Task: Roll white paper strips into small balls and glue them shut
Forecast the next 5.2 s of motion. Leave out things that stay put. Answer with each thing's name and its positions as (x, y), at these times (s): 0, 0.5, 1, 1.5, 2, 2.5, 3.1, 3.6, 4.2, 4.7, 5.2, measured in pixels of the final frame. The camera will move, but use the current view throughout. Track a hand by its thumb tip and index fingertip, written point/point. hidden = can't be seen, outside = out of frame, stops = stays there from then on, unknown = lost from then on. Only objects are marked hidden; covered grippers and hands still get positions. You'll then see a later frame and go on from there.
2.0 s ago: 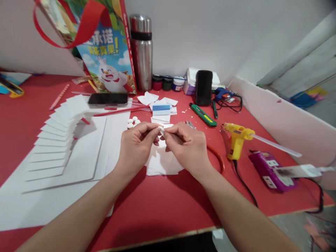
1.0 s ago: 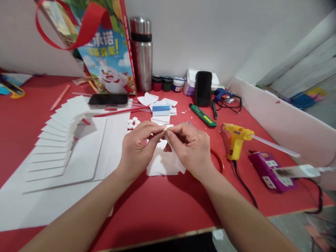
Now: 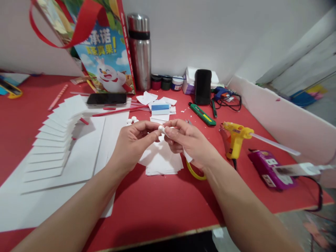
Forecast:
left hand: (161, 132)/(162, 128) (163, 132)/(163, 129) (163, 134)/(167, 130) (160, 132)/(164, 128) (162, 135)/(168, 128) (163, 135)/(170, 131) (161, 130)/(165, 130) (159, 129)/(164, 129) (161, 130)/(166, 127) (161, 133)/(170, 128) (165, 135)/(170, 132)
right hand: (163, 128)/(165, 129) (164, 131)/(169, 136) (166, 132)/(167, 137) (164, 130)/(167, 134) (167, 133)/(168, 137) (167, 135)/(169, 139) (163, 134)/(164, 139) (161, 130)/(166, 132) (164, 131)/(168, 135) (165, 133)/(167, 138) (167, 135)/(168, 139)

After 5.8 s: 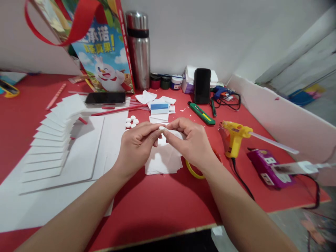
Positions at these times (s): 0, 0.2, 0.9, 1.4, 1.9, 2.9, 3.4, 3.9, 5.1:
right hand: (165, 131)/(166, 133) (164, 132)/(167, 134) (165, 135)/(167, 140) (162, 132)/(164, 137) (163, 135)/(163, 139) (164, 130)/(166, 139) (164, 131)/(161, 136) (162, 132)/(162, 137) (166, 131)/(167, 143)

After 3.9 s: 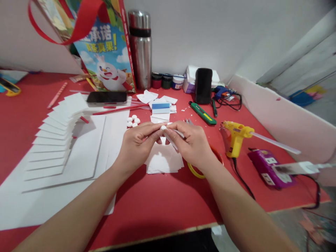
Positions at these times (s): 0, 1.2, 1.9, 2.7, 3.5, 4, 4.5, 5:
left hand: (165, 131)/(172, 127) (163, 130)/(170, 125) (166, 133)/(171, 129) (161, 133)/(173, 125) (162, 131)/(167, 130) (163, 131)/(164, 132) (162, 131)/(163, 129) (162, 129)/(162, 128)
right hand: (165, 131)/(165, 137) (169, 130)/(170, 142) (169, 132)/(170, 143) (165, 133)/(164, 141) (165, 130)/(168, 141) (168, 135)/(168, 141) (167, 125)/(163, 132) (168, 131)/(169, 141)

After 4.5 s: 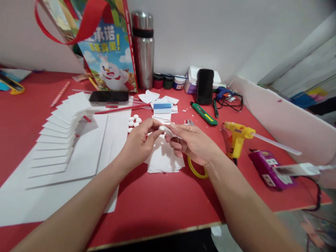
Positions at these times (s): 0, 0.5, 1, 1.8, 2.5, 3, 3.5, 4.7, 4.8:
left hand: (163, 131)/(164, 130) (163, 129)/(163, 128) (162, 131)/(171, 127) (166, 138)/(166, 135) (165, 137)/(168, 133) (165, 134)/(169, 130) (163, 135)/(170, 131) (163, 133)/(166, 128) (162, 132)/(166, 128)
right hand: (168, 125)/(164, 132) (169, 131)/(170, 141) (170, 133)/(170, 144) (169, 136)/(167, 142) (169, 136)/(167, 146) (172, 121)/(167, 137) (169, 127)/(168, 138) (170, 123)/(170, 140) (173, 118)/(167, 138)

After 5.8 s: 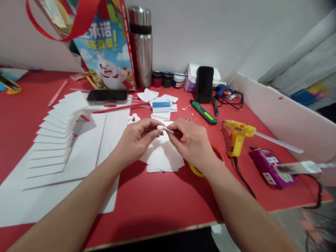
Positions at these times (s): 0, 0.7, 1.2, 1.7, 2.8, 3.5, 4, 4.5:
right hand: (169, 132)/(168, 134) (167, 126)/(170, 132) (164, 130)/(170, 134) (168, 131)/(167, 136) (169, 122)/(171, 132) (165, 131)/(171, 133) (166, 132)/(169, 134) (169, 133)/(166, 137)

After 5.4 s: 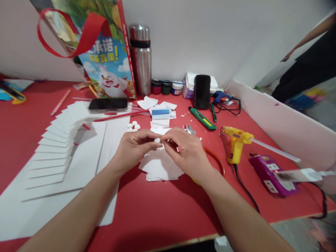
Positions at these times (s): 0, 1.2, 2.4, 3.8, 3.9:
white rolled paper strip: (158, 141) (162, 139) stops
right hand: (166, 142)/(163, 145) (165, 139)/(168, 141) (164, 137)/(167, 138) (166, 137)/(171, 139) (167, 131)/(172, 136)

